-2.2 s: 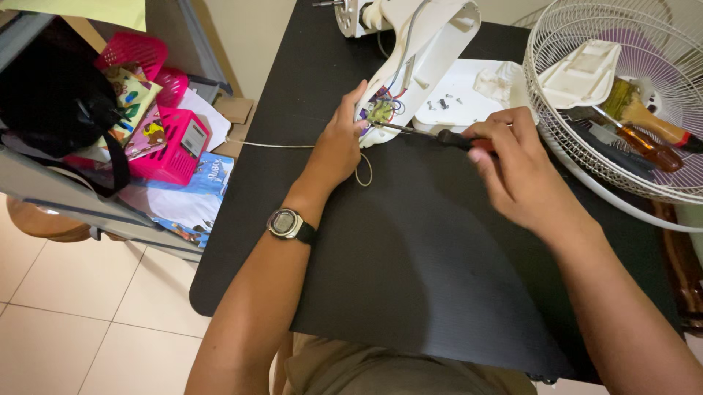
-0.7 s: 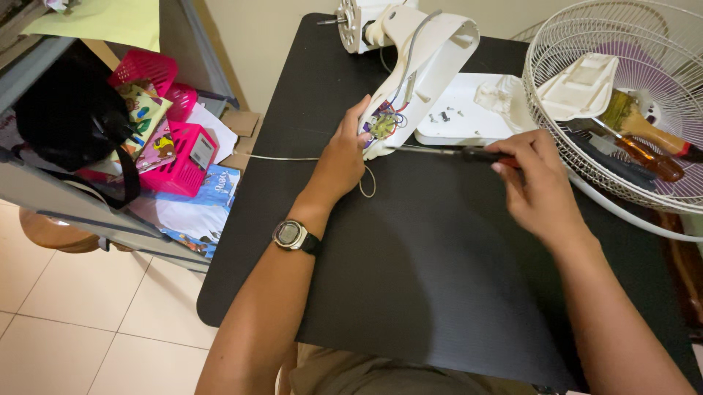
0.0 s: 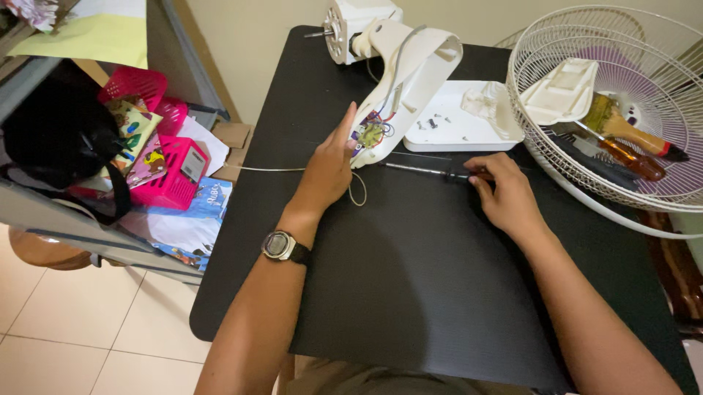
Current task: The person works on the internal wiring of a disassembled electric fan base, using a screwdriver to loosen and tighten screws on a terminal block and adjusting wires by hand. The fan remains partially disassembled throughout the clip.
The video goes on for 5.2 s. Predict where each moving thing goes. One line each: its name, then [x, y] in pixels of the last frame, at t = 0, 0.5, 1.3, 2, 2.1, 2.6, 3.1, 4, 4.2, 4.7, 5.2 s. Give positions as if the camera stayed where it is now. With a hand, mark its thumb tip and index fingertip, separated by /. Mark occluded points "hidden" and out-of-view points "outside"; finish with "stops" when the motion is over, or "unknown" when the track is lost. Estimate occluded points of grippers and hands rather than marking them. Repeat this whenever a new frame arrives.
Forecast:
right hand: [471, 179]/[469, 165] [388, 164]/[395, 136] [366, 154]/[377, 117] [364, 152]/[375, 118] [364, 152]/[377, 117] [372, 150]/[380, 124] [364, 151]/[365, 139] stops

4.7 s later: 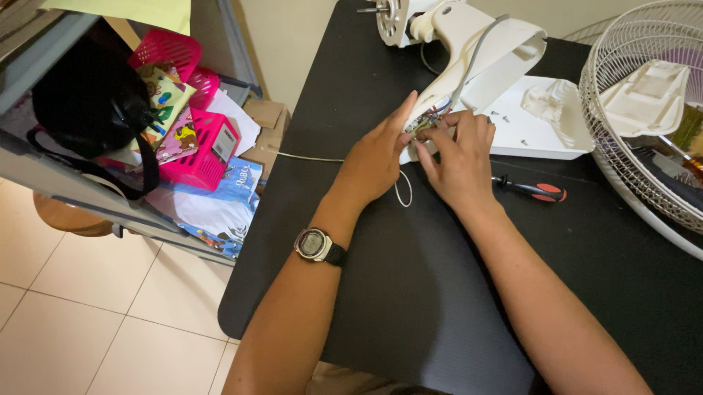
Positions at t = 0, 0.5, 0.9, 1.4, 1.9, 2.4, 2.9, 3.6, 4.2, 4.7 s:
yellow-green terminal block with wires: [424, 126] [423, 128] [424, 126] [423, 126] [423, 129] [422, 132] [422, 133] [429, 139] stops
left hand: [408, 134]/[413, 90] [407, 134]/[413, 92] [409, 131]/[414, 91] [407, 133]/[414, 91] [408, 131]/[414, 89] [409, 130]/[414, 91] [408, 134]/[415, 91] [414, 143]/[412, 92] [425, 148]/[412, 89] [423, 145]/[413, 89]
right hand: [419, 146]/[425, 135] [421, 148]/[427, 133] [420, 147]/[423, 135] [420, 148]/[423, 136] [420, 150]/[427, 133] [416, 152]/[432, 117] [419, 151]/[429, 118] [430, 156]/[436, 121] stops

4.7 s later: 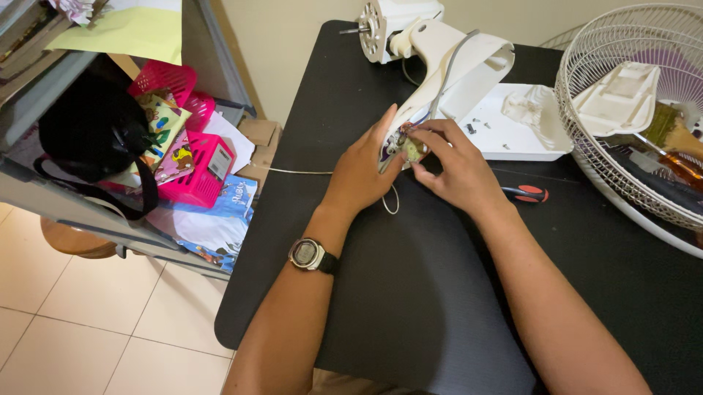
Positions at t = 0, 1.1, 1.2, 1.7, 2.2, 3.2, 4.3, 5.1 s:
yellow-green terminal block with wires: [412, 148] [411, 147] [411, 147] [433, 146] [458, 147] [449, 151] hidden hidden
left hand: [405, 155]/[391, 103] [406, 157]/[391, 104] [407, 156]/[391, 104] [395, 141]/[393, 106] [392, 140]/[393, 106] [394, 140]/[394, 104] [385, 139]/[389, 106] [385, 137]/[390, 107]
right hand: [414, 164]/[411, 133] [412, 167]/[415, 130] [413, 166]/[415, 129] [438, 161]/[436, 125] [463, 160]/[461, 129] [465, 163]/[461, 138] [400, 146]/[403, 139] [413, 144]/[397, 140]

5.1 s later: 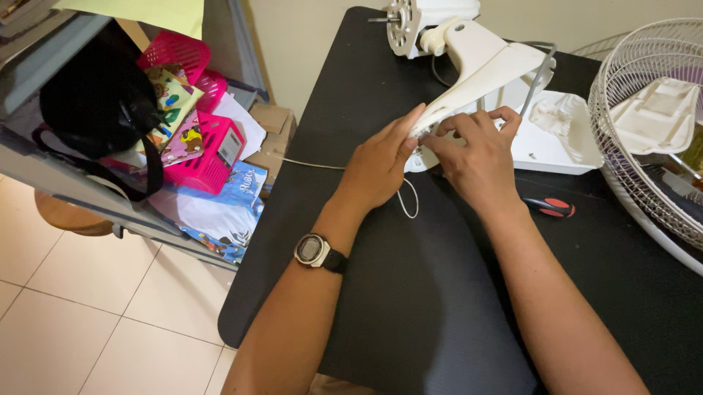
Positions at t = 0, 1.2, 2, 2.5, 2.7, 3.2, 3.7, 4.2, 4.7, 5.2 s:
black and red screwdriver: [525, 203] [525, 203] [525, 203] [525, 203] [576, 205] [565, 186] [548, 173] [546, 173] [545, 173] [551, 172]
white fan base with motor: [481, 76] [491, 74] [493, 82] [494, 83] [491, 83] stops
right hand: [441, 145]/[424, 140] [448, 148]/[450, 140] [499, 202]/[505, 185] [509, 205]/[512, 188] [511, 206]/[508, 192] [512, 197]/[513, 174] [510, 184]/[507, 163] stops

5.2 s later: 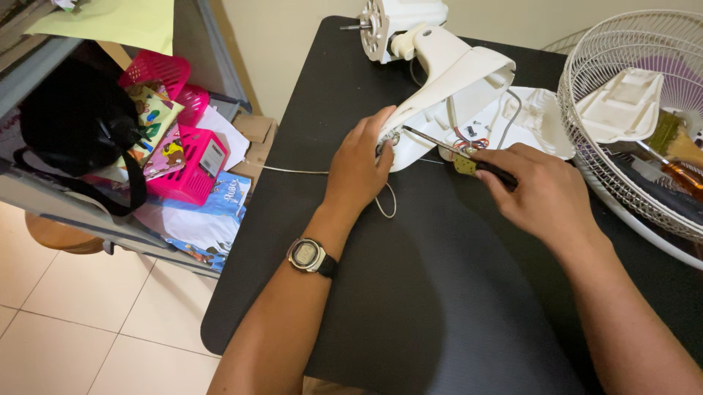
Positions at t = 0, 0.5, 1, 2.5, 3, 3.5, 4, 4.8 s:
left hand: [390, 144]/[390, 107] [388, 147]/[396, 98] [379, 151]/[404, 105] stops
right hand: [479, 175]/[477, 157] [480, 176]/[477, 157] [479, 177]/[476, 156] [481, 164]/[492, 151] [480, 163]/[493, 150] [472, 171]/[491, 156] [480, 165]/[476, 153] [474, 174]/[473, 155]

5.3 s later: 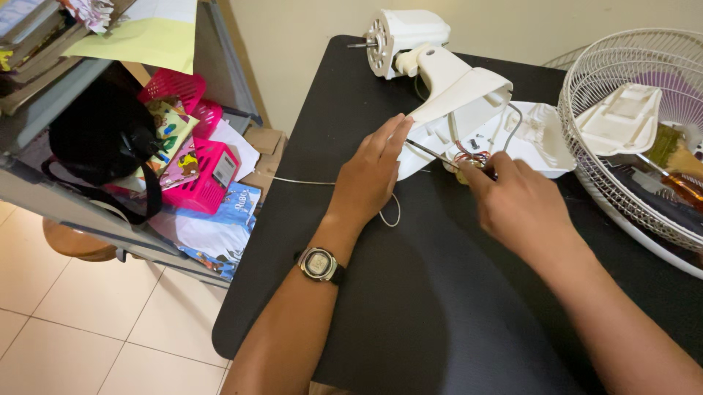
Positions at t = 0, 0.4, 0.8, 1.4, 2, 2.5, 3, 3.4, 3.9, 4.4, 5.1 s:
black and red screwdriver: [464, 169] [469, 166] [470, 162] [476, 168] [479, 168] [476, 166] [475, 169] [472, 173] [477, 176] stops
right hand: [484, 189]/[466, 162] [486, 179]/[473, 162] [485, 181]/[471, 160] [484, 182]/[491, 157] [490, 180]/[501, 159] [492, 180]/[498, 164] [492, 187]/[491, 160] [486, 193]/[479, 168] [486, 193]/[487, 171] [482, 188]/[493, 166] [477, 194]/[485, 171]

